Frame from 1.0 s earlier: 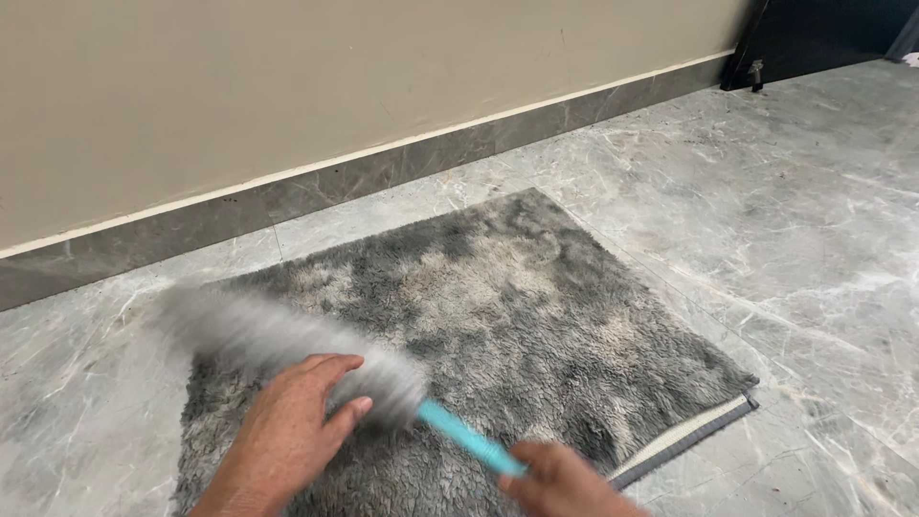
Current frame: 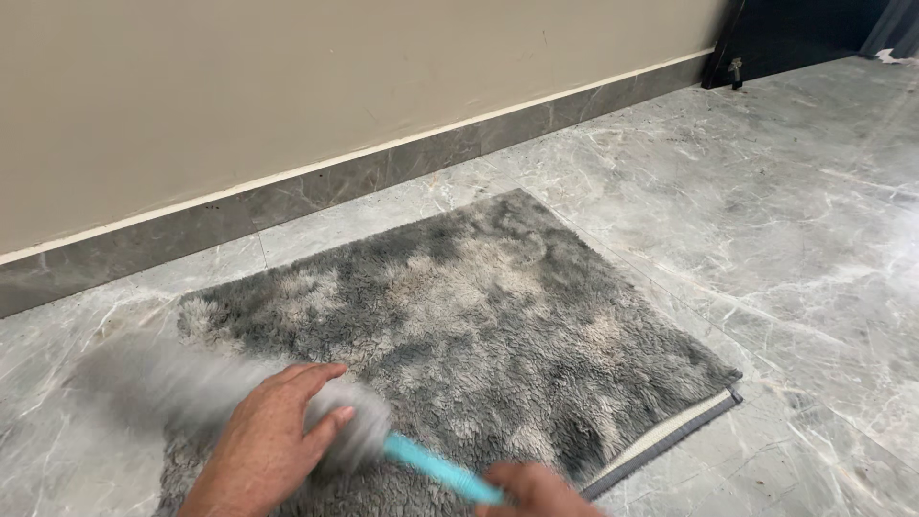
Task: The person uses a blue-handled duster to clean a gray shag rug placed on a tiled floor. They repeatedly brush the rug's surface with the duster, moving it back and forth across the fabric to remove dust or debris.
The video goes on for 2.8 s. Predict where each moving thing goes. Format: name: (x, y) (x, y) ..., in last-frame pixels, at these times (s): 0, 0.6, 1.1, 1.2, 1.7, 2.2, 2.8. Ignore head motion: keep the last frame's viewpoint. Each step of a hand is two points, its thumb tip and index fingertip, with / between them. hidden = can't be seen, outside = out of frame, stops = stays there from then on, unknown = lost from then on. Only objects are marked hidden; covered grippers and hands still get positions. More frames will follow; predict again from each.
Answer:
gray fluffy duster with blue handle: (323, 419) (513, 315) (326, 443) (392, 352) (486, 321) (391, 184) (183, 134)
left hand: (354, 409)/(340, 366) (351, 411)/(343, 366) (353, 413)/(342, 364) (355, 413)/(342, 367) (383, 391)/(360, 350) (315, 303)/(260, 203) (197, 299)/(105, 146)
right hand: (488, 507)/(486, 497) (540, 428)/(544, 433) (491, 496)/(491, 489) (512, 459)/(512, 458) (522, 428)/(532, 440) (452, 292)/(462, 284) (277, 254)/(282, 211)

